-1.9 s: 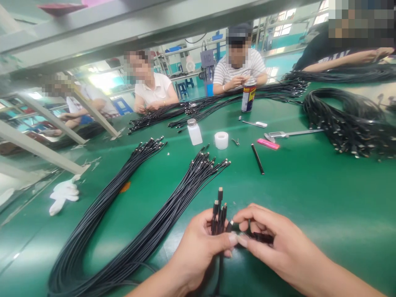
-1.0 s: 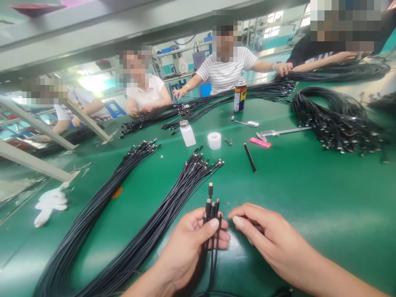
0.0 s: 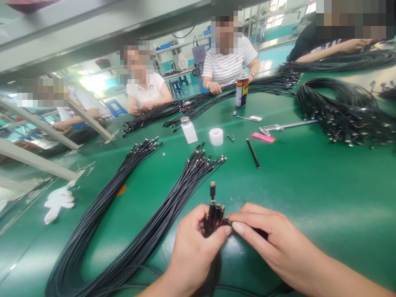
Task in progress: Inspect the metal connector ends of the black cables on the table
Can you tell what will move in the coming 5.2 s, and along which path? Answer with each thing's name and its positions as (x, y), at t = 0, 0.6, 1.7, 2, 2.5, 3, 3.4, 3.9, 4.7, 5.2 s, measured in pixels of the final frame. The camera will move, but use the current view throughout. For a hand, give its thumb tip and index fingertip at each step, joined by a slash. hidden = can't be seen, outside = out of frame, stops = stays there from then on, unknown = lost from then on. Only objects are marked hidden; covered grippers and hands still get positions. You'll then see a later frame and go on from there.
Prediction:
thin black pen-like tool: (257, 233) (258, 223) (258, 230) (259, 231) (260, 232) (259, 233) (259, 232) (258, 229) stops
left hand: (232, 227)/(226, 220) (229, 216)/(225, 212) (229, 220)/(224, 215) (232, 222)/(226, 218) (234, 224)/(228, 219) (235, 224)/(228, 221) (234, 225)/(229, 222) (232, 222)/(226, 219) stops
right hand: (234, 223)/(225, 231) (238, 223)/(227, 205) (237, 223)/(222, 231) (236, 223)/(226, 236) (238, 224)/(233, 243) (237, 224)/(236, 245) (239, 225)/(233, 243) (240, 219)/(235, 238) (237, 220)/(231, 238) (238, 218)/(231, 235)

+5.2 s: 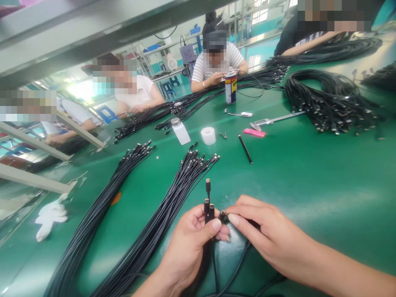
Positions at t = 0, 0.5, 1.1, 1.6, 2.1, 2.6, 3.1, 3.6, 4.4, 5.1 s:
small bunch of black cables: (211, 219) (206, 217) (204, 222) (206, 226) (206, 227) (203, 223) stops
left hand: (225, 220)/(221, 217) (219, 212)/(217, 210) (223, 220)/(212, 225) (221, 220)/(215, 227) (221, 221)/(215, 227) (225, 220)/(213, 222) (226, 221)/(216, 227) stops
right hand: (231, 216)/(226, 234) (236, 208)/(222, 203) (228, 221)/(215, 226) (228, 222)/(220, 235) (229, 221)/(225, 237) (229, 219)/(229, 240) (229, 221)/(223, 237) (230, 220)/(222, 233) (230, 217)/(221, 228) (231, 215)/(222, 224)

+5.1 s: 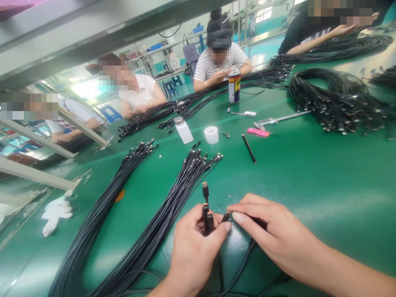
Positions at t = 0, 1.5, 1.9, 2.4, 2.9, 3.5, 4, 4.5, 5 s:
small bunch of black cables: (210, 222) (215, 216) (217, 217) (217, 218) (217, 219) (217, 218) (216, 218) (218, 219) (215, 217)
thin black pen-like tool: (258, 223) (257, 224) (257, 224) (257, 224) (257, 225) (257, 225) (260, 219) (258, 222) (259, 209)
left hand: (231, 223)/(222, 225) (226, 214)/(223, 213) (228, 216)/(224, 215) (230, 216)/(224, 214) (230, 218)/(224, 217) (229, 218)/(224, 218) (229, 215)/(226, 214) (230, 216)/(227, 215) (225, 212)/(226, 213)
right hand: (235, 214)/(226, 223) (234, 217)/(218, 224) (235, 217)/(218, 225) (234, 218)/(218, 225) (234, 218)/(220, 228) (235, 217)/(220, 226) (237, 211)/(232, 230) (236, 215)/(232, 237) (242, 202)/(232, 203)

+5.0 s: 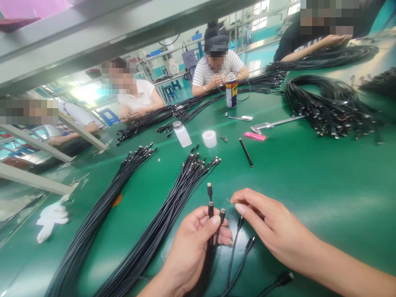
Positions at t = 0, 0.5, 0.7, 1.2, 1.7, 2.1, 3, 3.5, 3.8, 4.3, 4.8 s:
thin black pen-like tool: (256, 212) (254, 219) (252, 227) (253, 231) (253, 233) (253, 232) (255, 227) (254, 231) (254, 232) (256, 228) (256, 217)
left hand: (223, 215)/(224, 216) (226, 220)/(221, 211) (226, 221)/(221, 212) (227, 223)/(223, 221) (225, 225)/(222, 229) (224, 224)/(223, 227) (226, 224)/(224, 220) (227, 226)/(225, 226) (227, 226)/(225, 227) (229, 227)/(227, 225) (231, 226)/(226, 220)
right hand: (239, 206)/(230, 207) (234, 213)/(231, 224) (232, 219)/(223, 230) (231, 223)/(228, 240) (230, 225)/(228, 242) (231, 225)/(230, 244) (233, 219)/(236, 241) (232, 224)/(236, 247) (231, 224)/(235, 247) (233, 220)/(230, 236) (236, 209)/(246, 227)

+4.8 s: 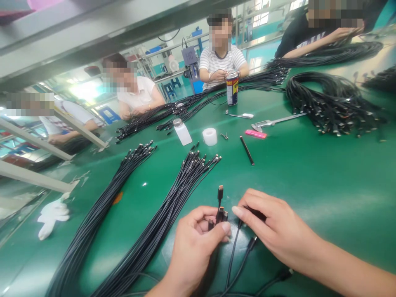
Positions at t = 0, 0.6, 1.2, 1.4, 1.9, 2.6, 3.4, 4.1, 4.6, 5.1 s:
small bunch of black cables: (220, 220) (223, 220) (224, 223) (202, 210) (214, 214) (219, 219) stops
thin black pen-like tool: (257, 214) (261, 211) (254, 226) (248, 221) (246, 223) (256, 224) (256, 225) (257, 223) (257, 222) (257, 217)
left hand: (232, 224)/(226, 217) (231, 219)/(231, 233) (235, 223)/(232, 218) (213, 203)/(211, 201) (222, 210)/(219, 208) (229, 220)/(223, 218) (228, 220)/(224, 218) (228, 217)/(226, 215) (228, 220)/(227, 218) (229, 217)/(228, 217)
right hand: (236, 207)/(246, 224) (239, 206)/(236, 205) (235, 223)/(224, 219) (235, 229)/(226, 223) (235, 235)/(230, 230) (232, 218)/(221, 228) (234, 218)/(232, 237) (234, 217)/(218, 223) (235, 216)/(221, 227) (237, 210)/(238, 219)

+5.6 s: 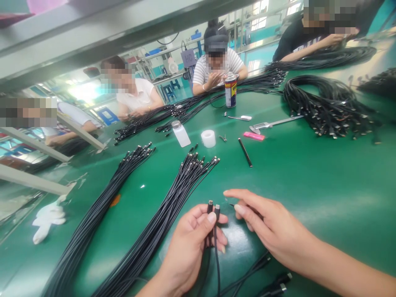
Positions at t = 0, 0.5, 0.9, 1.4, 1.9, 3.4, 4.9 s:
thin black pen-like tool: (255, 214) (251, 222) (249, 228) (250, 226) (251, 230) (254, 227) (255, 219)
left hand: (217, 212)/(220, 215) (224, 219)/(219, 214) (226, 224)/(219, 220) (225, 221)/(221, 215) (225, 224)/(222, 225) (228, 224)/(223, 220) (213, 209)/(219, 217)
right hand: (239, 207)/(227, 199) (231, 221)/(223, 224) (230, 227)/(217, 227) (231, 224)/(217, 226) (230, 226)/(216, 229) (233, 222)/(232, 240) (236, 212)/(222, 206)

